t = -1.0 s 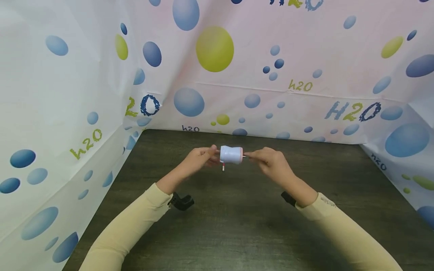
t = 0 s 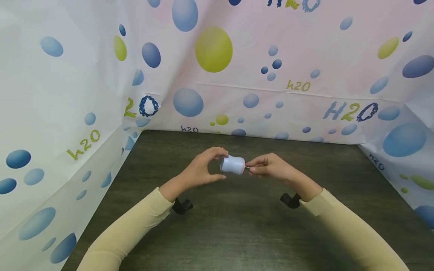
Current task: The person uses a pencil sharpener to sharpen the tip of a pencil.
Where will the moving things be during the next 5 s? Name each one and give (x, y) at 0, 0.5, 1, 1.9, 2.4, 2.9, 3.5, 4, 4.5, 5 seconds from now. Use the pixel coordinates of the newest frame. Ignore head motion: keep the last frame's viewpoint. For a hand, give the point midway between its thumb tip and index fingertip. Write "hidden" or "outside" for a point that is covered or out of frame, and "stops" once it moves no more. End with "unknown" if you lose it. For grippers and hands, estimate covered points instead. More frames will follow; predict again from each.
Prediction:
light blue pencil sharpener with pink cap: (233, 165) (230, 162) (233, 171) (231, 164) (231, 163) (232, 162) (233, 165) (234, 166) (232, 164) (235, 174)

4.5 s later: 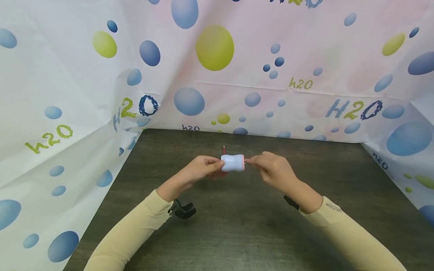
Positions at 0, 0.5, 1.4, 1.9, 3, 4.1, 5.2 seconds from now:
light blue pencil sharpener with pink cap: (233, 163) (236, 173) (232, 165) (234, 167) (235, 171) (232, 169) (219, 163)
black pencil: (252, 163) (256, 174) (251, 166) (254, 169) (256, 175) (252, 171) (256, 169)
left hand: (226, 163) (228, 173) (223, 166) (227, 168) (229, 170) (225, 168) (212, 164)
right hand: (251, 163) (249, 173) (250, 167) (250, 170) (250, 174) (249, 172) (256, 170)

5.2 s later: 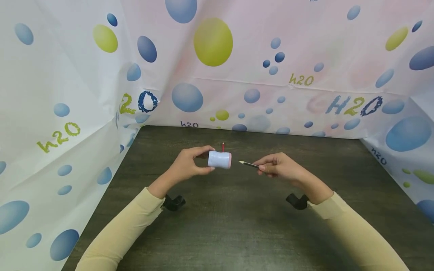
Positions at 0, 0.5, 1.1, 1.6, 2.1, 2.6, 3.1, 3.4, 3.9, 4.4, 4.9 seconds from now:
light blue pencil sharpener with pink cap: (220, 160) (219, 157) (214, 157) (208, 155) (207, 154) (207, 155) stops
black pencil: (257, 166) (260, 165) (263, 163) (265, 160) (267, 154) (264, 152) (263, 149) (260, 148) (256, 149) (252, 150) (250, 152)
left hand: (213, 161) (212, 158) (207, 157) (202, 155) (201, 155) (201, 157) stops
right hand: (257, 167) (258, 163) (260, 161) (262, 157) (265, 152) (263, 149) (262, 145) (260, 143) (256, 145) (251, 148) (251, 149)

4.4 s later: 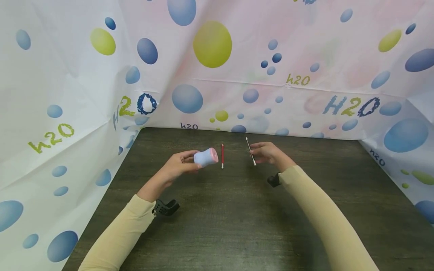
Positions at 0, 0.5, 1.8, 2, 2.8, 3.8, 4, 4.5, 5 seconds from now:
right hand: (250, 149) (250, 151) (247, 155) stops

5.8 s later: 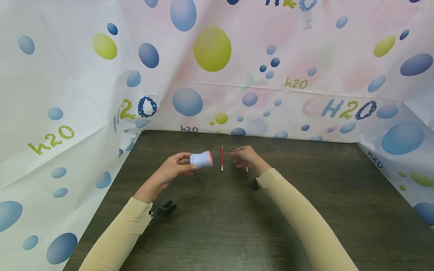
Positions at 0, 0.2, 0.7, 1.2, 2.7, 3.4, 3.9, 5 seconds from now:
right hand: (231, 153) (228, 153) (223, 155) (221, 157) (221, 161) (224, 159) (225, 155) (224, 154)

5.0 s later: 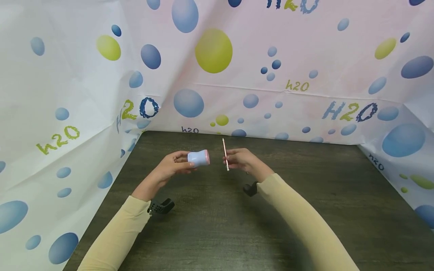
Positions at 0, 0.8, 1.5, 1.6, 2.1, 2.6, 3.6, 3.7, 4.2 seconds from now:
light blue pencil sharpener with pink cap: (199, 158) (199, 158) (201, 159) (201, 159) (205, 160) (209, 160) (215, 167) stops
red pencil: (226, 154) (229, 158) (243, 161) (245, 162) (248, 164) (245, 167) (236, 170) stops
left hand: (192, 159) (192, 158) (194, 159) (195, 159) (197, 160) (202, 160) (209, 166) stops
right hand: (225, 154) (228, 159) (243, 162) (244, 163) (248, 166) (245, 169) (240, 172) stops

